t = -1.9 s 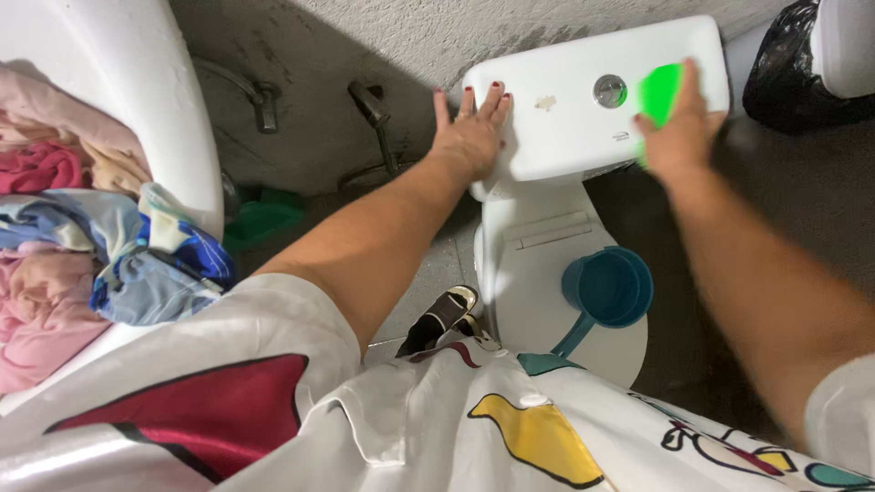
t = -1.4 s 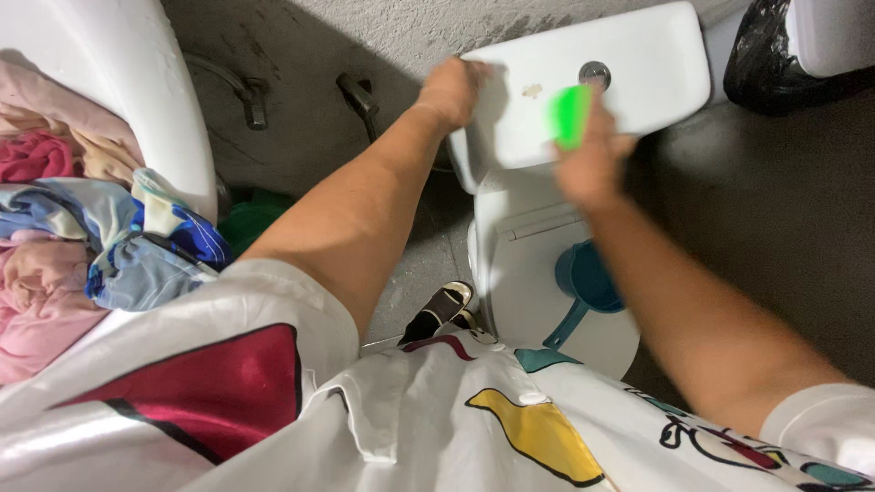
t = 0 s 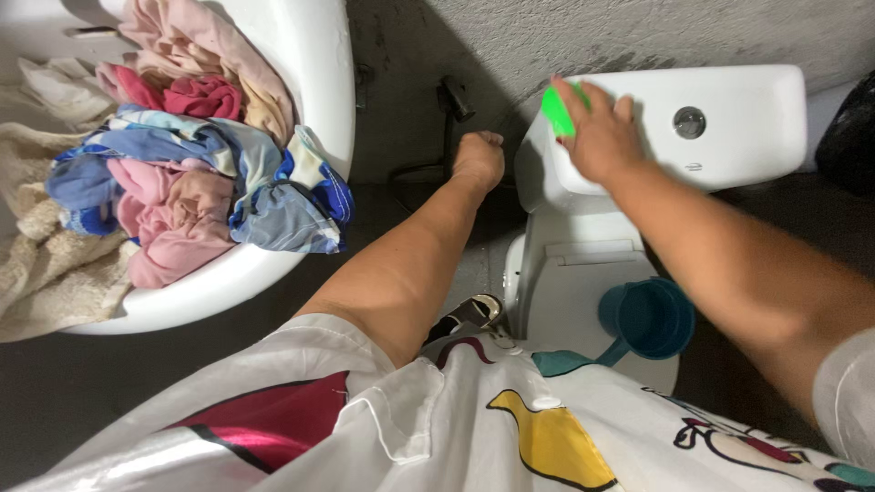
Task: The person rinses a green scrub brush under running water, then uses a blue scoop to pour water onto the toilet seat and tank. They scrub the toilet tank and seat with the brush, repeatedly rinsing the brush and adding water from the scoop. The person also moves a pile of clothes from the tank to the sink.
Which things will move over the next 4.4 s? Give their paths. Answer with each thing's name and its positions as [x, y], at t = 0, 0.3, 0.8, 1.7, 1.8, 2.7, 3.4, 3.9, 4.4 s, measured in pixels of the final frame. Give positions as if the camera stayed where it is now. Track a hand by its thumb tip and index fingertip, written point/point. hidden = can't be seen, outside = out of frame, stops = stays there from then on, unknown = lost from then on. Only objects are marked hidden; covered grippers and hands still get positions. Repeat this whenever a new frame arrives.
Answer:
green scrub brush: [562, 109] [568, 153] [571, 157] [661, 154] [619, 161] [654, 156] [792, 97] [826, 102] [795, 140]
left hand: [494, 149]/[501, 142] [496, 148]/[505, 138] [509, 156]/[519, 147] [565, 194]/[601, 156] [571, 194]/[598, 158] [632, 184]/[640, 100] [640, 196]/[644, 96] stops
right hand: [562, 144]/[555, 83] [571, 186]/[560, 126] [570, 187]/[565, 126] [633, 184]/[684, 119] [614, 190]/[658, 123] [646, 189]/[680, 125] [760, 114]/[821, 58] [795, 114]/[865, 57] [769, 142]/[854, 98]

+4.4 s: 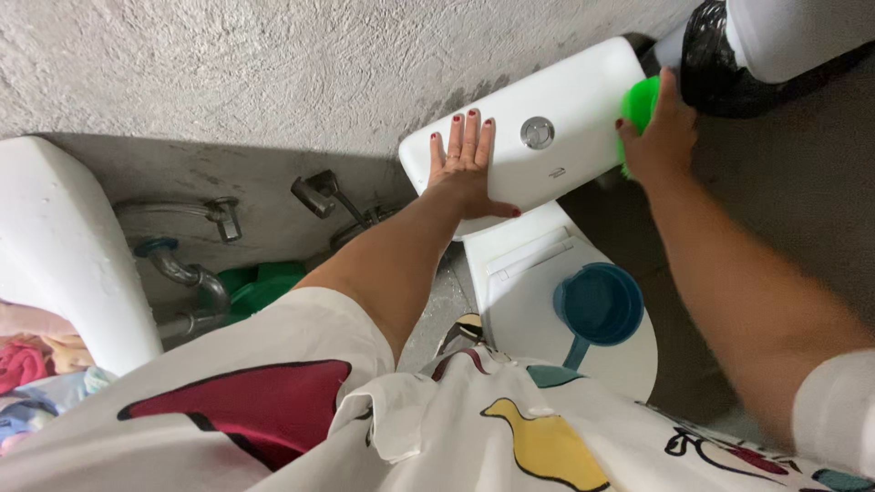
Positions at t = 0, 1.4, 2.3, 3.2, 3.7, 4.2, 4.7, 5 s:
green scrub brush: [640, 112] [622, 154] [561, 276] [568, 248] [556, 192] [457, 138] [472, 141] [489, 155]
blue plastic water scoop: [597, 306] [597, 306] [597, 306] [608, 302] [678, 277] [649, 184] [677, 127] [716, 163]
left hand: [518, 221]/[486, 122] [504, 225]/[486, 148] [575, 284]/[541, 242] [570, 280]/[564, 213] [553, 233]/[546, 148] [467, 167]/[438, 113] [465, 154]/[455, 116] [483, 168]/[484, 126]
right hand: [620, 120]/[671, 59] [602, 161]/[661, 117] [560, 294]/[570, 266] [598, 324]/[587, 328] [667, 314]/[647, 325] [628, 240]/[631, 249] [653, 170]/[653, 179] [689, 194]/[683, 211]

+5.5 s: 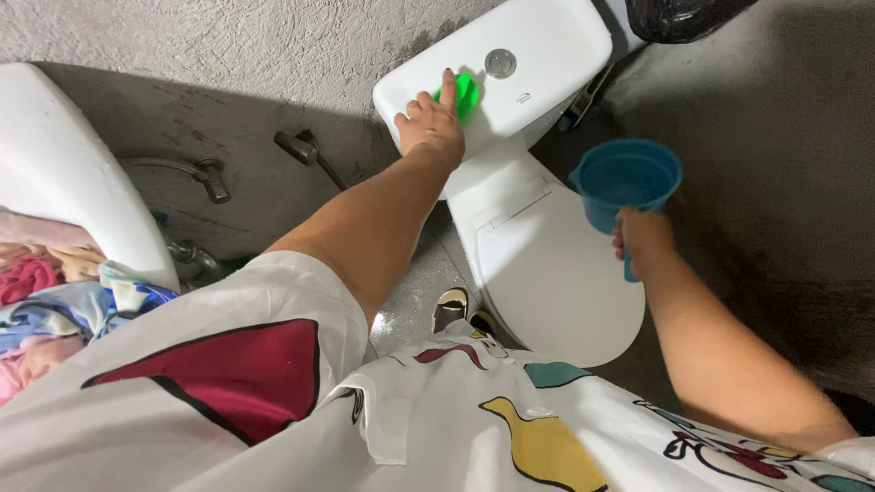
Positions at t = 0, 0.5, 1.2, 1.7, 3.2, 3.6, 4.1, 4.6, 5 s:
green scrub brush: [461, 97] [477, 118] [475, 117] [506, 217] [531, 225] [551, 214] [525, 268] [518, 231] [554, 214]
blue plastic water scoop: [626, 186] [595, 210] [584, 228] [620, 278] [624, 291] stops
left hand: [445, 136]/[445, 70] [464, 151]/[451, 99] [460, 152]/[450, 103] [488, 245]/[491, 197] [523, 257]/[507, 222] [527, 265]/[515, 203] [495, 310]/[482, 248] [481, 279]/[500, 248] [485, 279]/[499, 246]
right hand: [621, 213]/[618, 222] [587, 244]/[591, 249] [580, 260]/[580, 266] [603, 310]/[609, 317] [579, 294]/[619, 260] [537, 231]/[572, 205] [522, 280]/[530, 252] [509, 243]/[525, 215] [538, 220]/[567, 199]

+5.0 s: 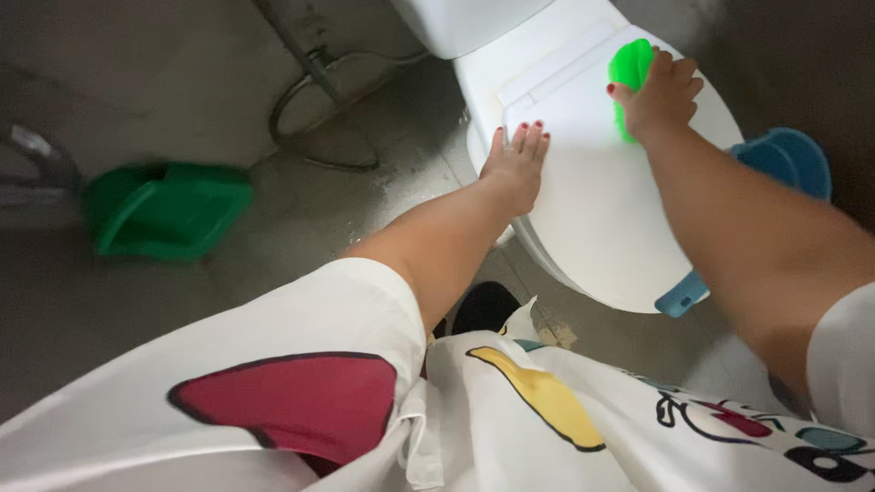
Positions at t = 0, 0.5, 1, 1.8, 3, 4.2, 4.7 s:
green scrub brush: [630, 79] [615, 71] [580, 57] [616, 56] [612, 23] [589, 28] [576, 39]
left hand: [519, 186]/[543, 132] [513, 195]/[548, 137] [513, 205]/[549, 138] [520, 214]/[547, 139] [524, 213]/[553, 138] stops
right hand: [603, 91]/[655, 52] [592, 82]/[638, 34] [571, 85]/[587, 35] [589, 74]/[623, 19] [605, 31]/[611, 10] [566, 39]/[571, 32] [572, 42]/[571, 25]

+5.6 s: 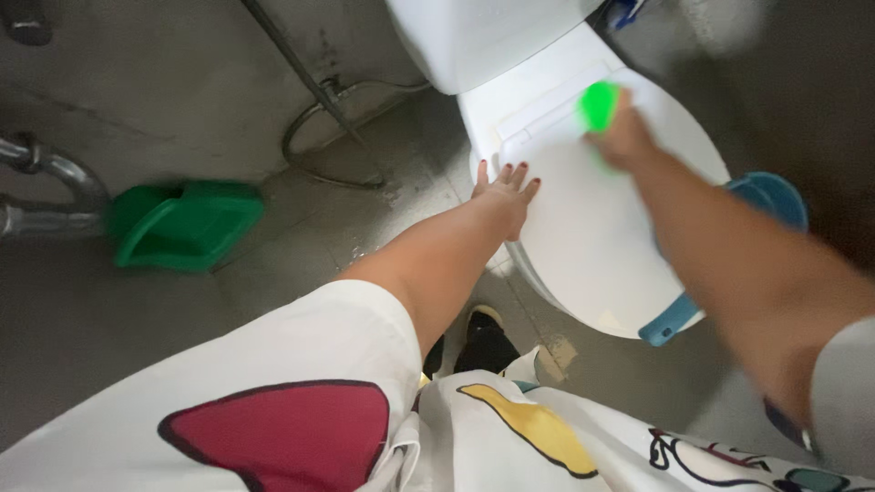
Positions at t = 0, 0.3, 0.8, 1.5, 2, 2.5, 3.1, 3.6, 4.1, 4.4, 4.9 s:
green scrub brush: [600, 112] [641, 114] [576, 165] [553, 153] [596, 113] [586, 189] [587, 203] [586, 179] [543, 190] [528, 188] [528, 179]
blue plastic water scoop: [745, 225] [745, 225] [745, 225] [745, 225] [745, 225] [745, 225] [729, 233] [721, 214] [732, 206] [737, 156] [689, 126]
left hand: [504, 229]/[539, 178] [499, 228]/[534, 183] [506, 228]/[530, 194] [494, 232]/[497, 211] [490, 212]/[502, 177] [550, 178]/[591, 136] [556, 199]/[559, 194] [551, 196]/[563, 181] [513, 204]/[518, 202] [496, 206]/[501, 203] [497, 197]/[505, 189]
right hand: [587, 143]/[618, 97] [612, 137]/[638, 92] [573, 191]/[595, 144] [549, 180]/[563, 135] [586, 140]/[606, 99] [622, 172]/[628, 153] [709, 270]/[674, 271] [682, 266]/[693, 271] [693, 259]/[723, 259] [696, 216]/[722, 215] [672, 192]/[685, 189]

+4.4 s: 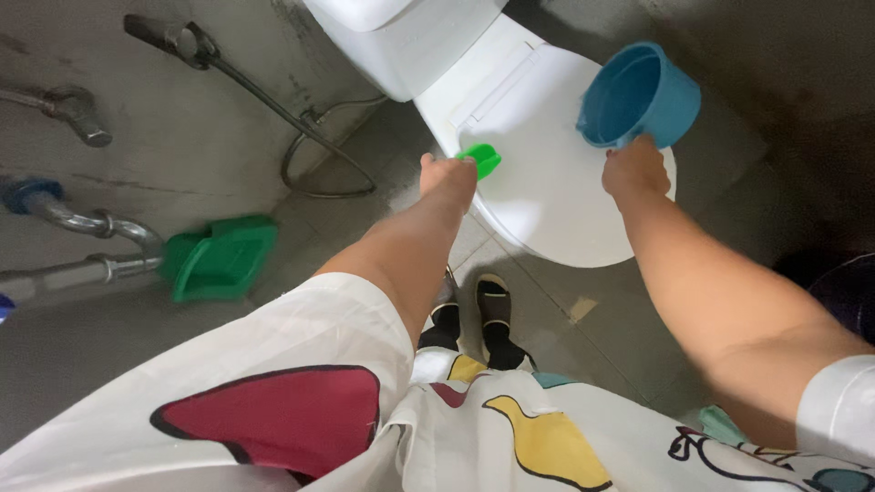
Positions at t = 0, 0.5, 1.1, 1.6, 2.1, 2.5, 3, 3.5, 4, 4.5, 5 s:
green scrub brush: [477, 163] [476, 156] [473, 156] [490, 153] [490, 153] [494, 149] [498, 152] [507, 145] [507, 140] [482, 123] [476, 93]
blue plastic water scoop: [638, 98] [592, 84] [604, 62] [709, 162] [660, 144] [650, 135] [726, 204] [645, 163] [625, 137] [545, 102] [535, 94]
left hand: [457, 183]/[462, 179] [457, 175]/[463, 168] [454, 183]/[460, 176] [470, 169]/[475, 167] [470, 170]/[475, 168] [473, 168]/[478, 165] [476, 170]/[482, 166] [484, 165]/[489, 161] [480, 162]/[485, 157] [455, 155]/[455, 133] [439, 136]/[449, 103]
right hand: [614, 154]/[636, 148] [586, 140]/[598, 135] [580, 135]/[598, 118] [671, 203]/[681, 202] [627, 218]/[645, 190] [621, 217]/[643, 180] [663, 262]/[714, 233] [617, 244]/[636, 212] [605, 221]/[624, 190] [557, 171]/[566, 149] [531, 112]/[541, 44]

